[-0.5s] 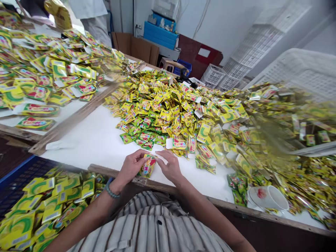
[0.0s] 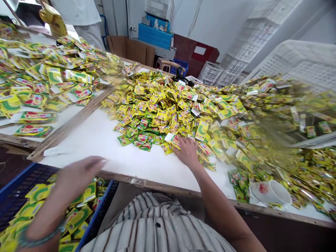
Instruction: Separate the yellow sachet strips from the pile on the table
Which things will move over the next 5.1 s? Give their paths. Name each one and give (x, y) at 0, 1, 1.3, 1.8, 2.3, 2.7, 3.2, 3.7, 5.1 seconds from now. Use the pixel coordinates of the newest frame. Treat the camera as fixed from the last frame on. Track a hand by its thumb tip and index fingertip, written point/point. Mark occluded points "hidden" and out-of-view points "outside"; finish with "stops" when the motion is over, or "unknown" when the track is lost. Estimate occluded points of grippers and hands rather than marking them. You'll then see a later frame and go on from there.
small yellow printed carton: (175, 141) (135, 160) (137, 163) (137, 161) (131, 155) (127, 152) (132, 156) (138, 159) hidden
bunch of small yellow sachets: hidden (161, 145) (151, 149) (150, 144) (157, 151) (145, 147) (153, 148) (160, 142) hidden
left hand: (102, 164)/(100, 164) (140, 154)/(136, 148) (145, 157)/(145, 149) (143, 154)/(141, 148) (134, 149)/(130, 144) (129, 146)/(124, 143) (136, 149)/(132, 144) (142, 152)/(139, 147) unknown
right hand: (176, 148)/(177, 138) (161, 144)/(163, 147) (151, 148)/(159, 150) (149, 143)/(154, 144) (155, 152)/(159, 145) (147, 148)/(146, 145) (151, 147)/(154, 147) (157, 139)/(159, 139) unknown

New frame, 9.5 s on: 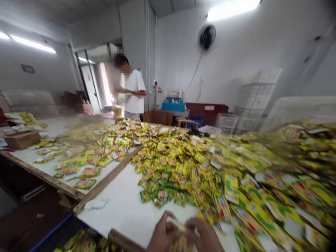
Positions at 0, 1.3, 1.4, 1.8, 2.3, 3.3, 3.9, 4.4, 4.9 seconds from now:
small yellow printed carton: (181, 240) (182, 248) (183, 248) (183, 249) (182, 248) hidden hidden hidden hidden
bunch of small yellow sachets: hidden hidden hidden hidden hidden (203, 214) (208, 208) (206, 203) (218, 200)
left hand: (184, 232)/(178, 221) (182, 236)/(182, 221) (182, 235)/(182, 221) (181, 235)/(183, 222) (181, 235)/(183, 231) unknown
right hand: (188, 226)/(184, 230) (191, 229)/(182, 230) (193, 229)/(183, 230) (192, 234)/(185, 226) (189, 234)/(186, 232) (209, 206)/(203, 197) (209, 204)/(207, 202) (209, 203)/(210, 203) unknown

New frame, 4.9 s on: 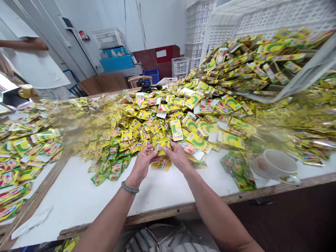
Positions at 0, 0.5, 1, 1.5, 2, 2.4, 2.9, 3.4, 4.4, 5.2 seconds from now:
small yellow printed carton: (172, 149) (172, 150) (167, 155) (155, 161) (150, 173) (150, 174) (150, 171) (148, 162) (147, 171) (149, 172)
bunch of small yellow sachets: (162, 148) (184, 136) (178, 140) (165, 146) (159, 158) (156, 159) (153, 159) hidden hidden hidden
left hand: (159, 151)/(155, 148) (163, 156)/(170, 143) (167, 156)/(166, 149) (157, 160)/(155, 154) (153, 166)/(152, 163) (155, 167)/(155, 164) (155, 166)/(155, 161) (148, 158)/(141, 150) (150, 162)/(142, 156) (151, 163)/(145, 156)

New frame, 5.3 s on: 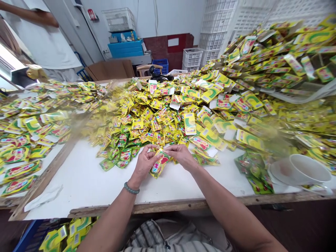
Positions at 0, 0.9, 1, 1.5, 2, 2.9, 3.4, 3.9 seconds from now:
small yellow printed carton: (159, 164) (146, 183) (145, 185) (141, 193) stops
small yellow printed carton: (201, 143) (201, 143) (201, 143) (201, 143) (201, 143) (201, 143) (196, 143) (188, 155)
bunch of small yellow sachets: hidden hidden hidden (179, 147) (167, 157) (192, 140) (210, 128) (200, 129)
small green sachet: hidden hidden hidden hidden (121, 145) (159, 144) hidden hidden
right hand: (163, 152)/(162, 152) (169, 147)/(167, 152) (174, 148)/(175, 149) (176, 150)/(177, 148) (165, 155)/(166, 157) unknown

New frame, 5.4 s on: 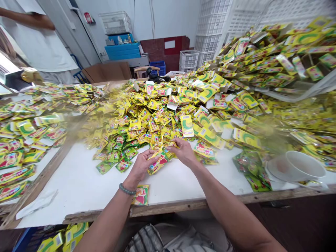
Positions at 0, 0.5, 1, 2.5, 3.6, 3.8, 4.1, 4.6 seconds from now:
left hand: (161, 156)/(158, 154) (158, 153)/(155, 150) (156, 153)/(154, 149) (161, 153)/(160, 148) (160, 153)/(151, 147) (161, 154)/(154, 147) (160, 154)/(155, 145) (156, 153)/(152, 145)

